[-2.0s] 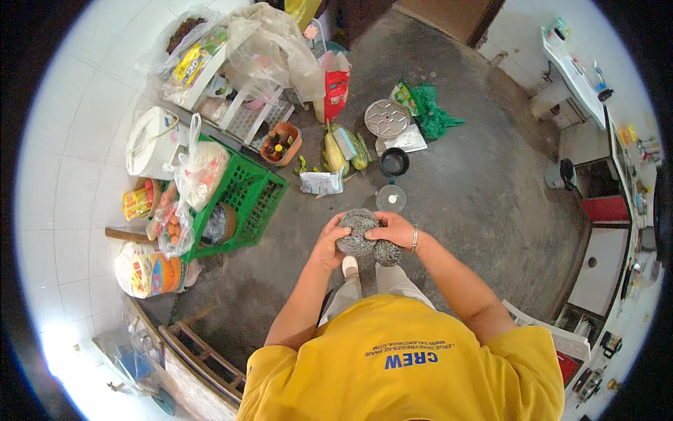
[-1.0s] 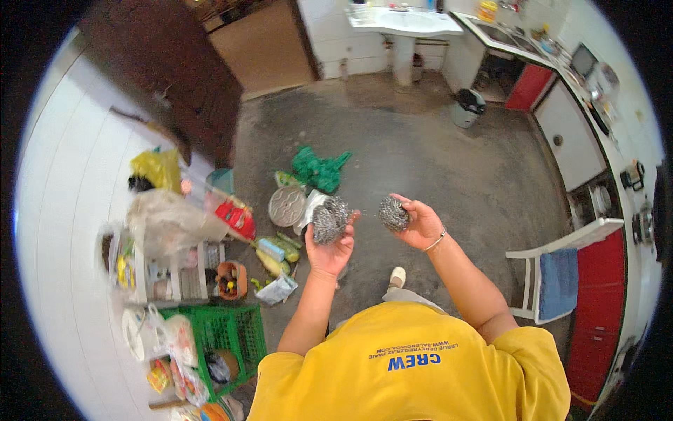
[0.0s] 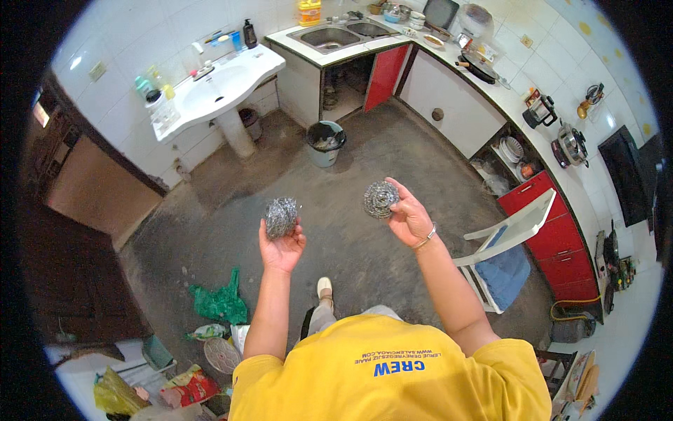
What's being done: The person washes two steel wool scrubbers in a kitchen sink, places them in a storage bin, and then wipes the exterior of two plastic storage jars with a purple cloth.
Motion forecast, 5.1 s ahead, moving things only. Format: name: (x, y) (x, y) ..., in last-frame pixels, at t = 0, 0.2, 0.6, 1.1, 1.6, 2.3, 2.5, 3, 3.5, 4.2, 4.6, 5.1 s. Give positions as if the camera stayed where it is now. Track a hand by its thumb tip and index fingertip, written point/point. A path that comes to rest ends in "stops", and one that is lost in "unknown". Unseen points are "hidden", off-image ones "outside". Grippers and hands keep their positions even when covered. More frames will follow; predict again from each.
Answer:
pair of steel wool scrubbers bunched together: (281, 217) (300, 177) (351, 113) (364, 65) (353, 47) (326, 43) (330, 41) (335, 33) (338, 26) (332, 29) stops
single steel wool scrubber: (381, 199) (379, 167) (415, 120) (422, 88) (411, 44) (365, 34) (353, 33) hidden hidden (346, 27) stops
left hand: (261, 221)/(289, 215) (279, 180)/(307, 175) (329, 113)/(355, 117) (354, 62)/(367, 67) (346, 45)/(349, 46) (319, 41)/(327, 44) (324, 38)/(329, 43) (339, 33)/(327, 32) (340, 29)/(333, 22) (327, 26)/(330, 31) (328, 27)/(324, 32) (329, 24)/(326, 23)
right hand: (393, 208)/(387, 182) (388, 175)/(385, 150) (427, 122)/(420, 118) (431, 89)/(425, 89) (419, 41)/(412, 42) (363, 28)/(360, 31) (348, 27)/(347, 31) (332, 23)/(334, 25) (336, 29)/(332, 28) (337, 24)/(333, 25) (336, 26)/(334, 27) (342, 23)/(341, 23)

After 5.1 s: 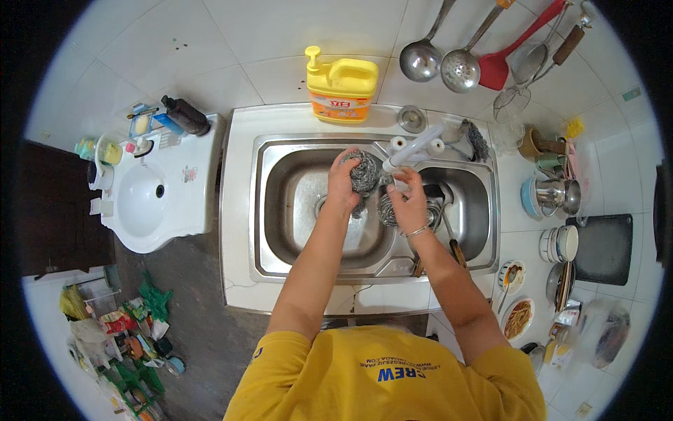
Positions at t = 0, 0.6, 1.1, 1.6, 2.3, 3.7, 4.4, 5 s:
pair of steel wool scrubbers bunched together: (364, 173) (370, 177) (364, 178) (358, 188) (327, 181) (368, 178) (363, 186) (363, 178)
single steel wool scrubber: (392, 209) (391, 204) (390, 206) (387, 210) (360, 177) (406, 170) (401, 173) (397, 175)
left hand: (360, 160)/(360, 149) (378, 180)/(369, 171) (364, 194)/(362, 170) (359, 196)/(356, 178) (311, 184)/(333, 172) (367, 177)/(361, 160) (348, 166)/(358, 174) (356, 182)/(366, 176)
right hand: (387, 187)/(395, 171) (380, 184)/(384, 170) (371, 193)/(376, 169) (368, 190)/(370, 188) (367, 173)/(359, 159) (417, 162)/(406, 155) (363, 161)/(362, 160) (393, 163)/(398, 154)

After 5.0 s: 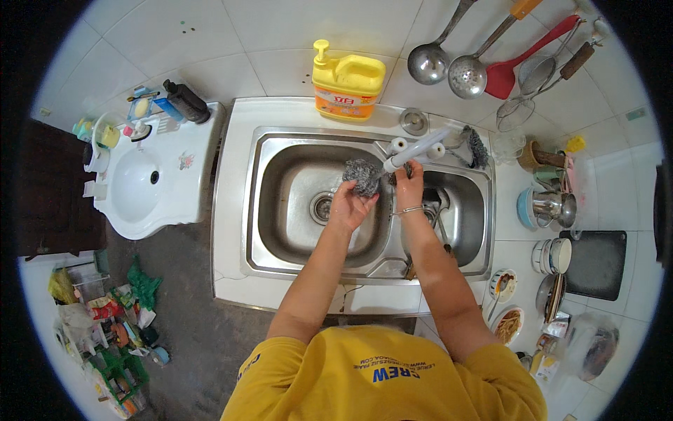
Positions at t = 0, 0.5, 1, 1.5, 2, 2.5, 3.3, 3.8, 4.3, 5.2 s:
pair of steel wool scrubbers bunched together: (362, 177) (372, 173) (375, 180) (321, 208) (311, 223) (308, 221) (298, 175) (300, 209) (303, 219) (301, 240)
single steel wool scrubber: (395, 177) (403, 177) (392, 185) (380, 192) (356, 214) (355, 216) (357, 175) (353, 211) (359, 225) (365, 230)
left hand: (355, 180)/(364, 175) (381, 179)/(369, 167) (364, 172)/(379, 178) (325, 202)/(315, 196) (306, 231)/(307, 213) (304, 222)/(308, 204) (272, 163)/(313, 170) (311, 214)/(301, 197) (307, 231)/(303, 212) (312, 240)/(302, 226)
right hand: (393, 165)/(398, 156) (400, 163)/(402, 156) (393, 153)/(404, 140) (388, 173)/(381, 177) (360, 221)/(359, 207) (351, 211)/(352, 195) (386, 167)/(355, 165) (350, 218)/(354, 203) (355, 224)/(358, 212) (360, 225)/(362, 209)

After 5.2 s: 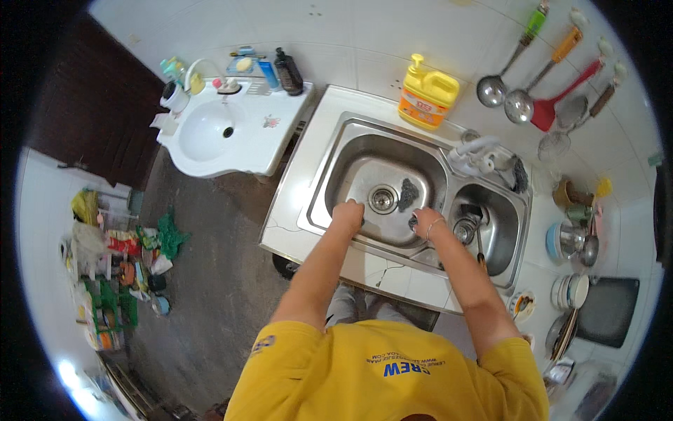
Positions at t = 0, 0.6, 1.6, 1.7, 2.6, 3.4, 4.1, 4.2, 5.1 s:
pair of steel wool scrubbers bunched together: (357, 216) (234, 281) (163, 400) (159, 400) (118, 377) (105, 347) (106, 332) (106, 336) (112, 309)
single steel wool scrubber: (414, 222) (255, 275) (130, 361) (120, 349) (92, 342) (96, 333) (95, 326) (96, 327) (108, 304)
left hand: (367, 218)/(362, 204) (219, 281)/(243, 273) (169, 407)/(165, 394) (166, 408)/(164, 394) (122, 379)/(122, 377) (110, 350)/(111, 349) (111, 334)/(111, 333) (112, 339)/(111, 336) (115, 309)/(111, 309)
right hand: (412, 216)/(415, 204) (291, 247)/(273, 259) (136, 342)/(142, 351) (127, 333)/(131, 342) (96, 331)/(100, 337) (104, 329)/(106, 328) (105, 326)/(106, 325) (106, 328)/(107, 329) (116, 302)/(113, 296)

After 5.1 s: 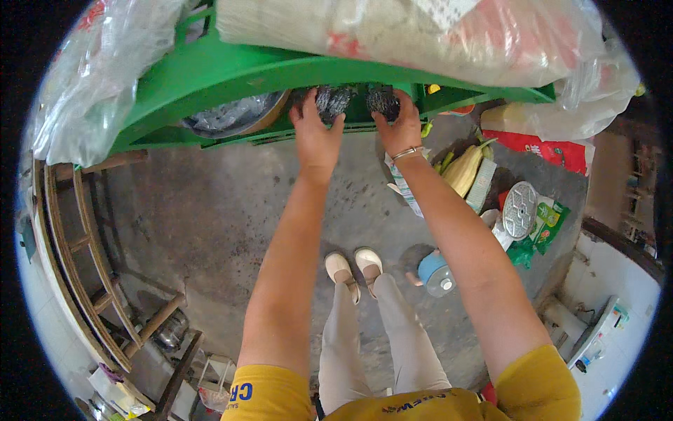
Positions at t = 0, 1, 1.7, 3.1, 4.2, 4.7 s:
left hand: (340, 120)/(315, 91) (328, 125)/(314, 112) (324, 127)/(321, 108) (257, 322)/(258, 319) outside/(147, 409) outside
right hand: (377, 117)/(395, 92) (347, 128)/(346, 96) (347, 119)/(343, 94) (366, 319)/(367, 292) outside/(187, 401) outside

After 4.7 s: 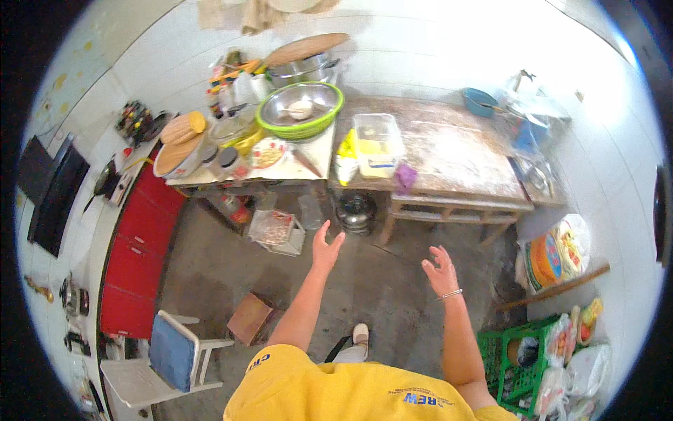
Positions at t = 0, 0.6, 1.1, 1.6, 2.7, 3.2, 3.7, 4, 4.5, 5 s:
clear plastic jar with gray lid: (211, 160) (211, 160) (211, 160) (212, 160) (153, 249) (155, 359) (160, 405) (166, 386) (202, 308) (300, 222)
clear plastic jar with black lid: (232, 163) (232, 163) (232, 163) (232, 163) (201, 210) (160, 306) (142, 351) (158, 331) (267, 217) (353, 188)
left hand: (344, 236)/(329, 221) (237, 227)/(223, 225) (220, 198)/(206, 192) (224, 179)/(210, 161) (174, 263)/(157, 258) (176, 363)/(159, 367) (173, 407)/(159, 408) (179, 389)/(165, 388) (222, 322)/(198, 314) (303, 246)/(282, 226)
right hand: (424, 265)/(432, 250) (301, 199)/(307, 186) (238, 188)/(256, 160) (233, 180)/(252, 157) (204, 218)/(215, 198) (165, 311)/(169, 287) (147, 358)/(146, 330) (161, 338)/(164, 311) (265, 230)/(288, 207) (349, 205)/(371, 184)

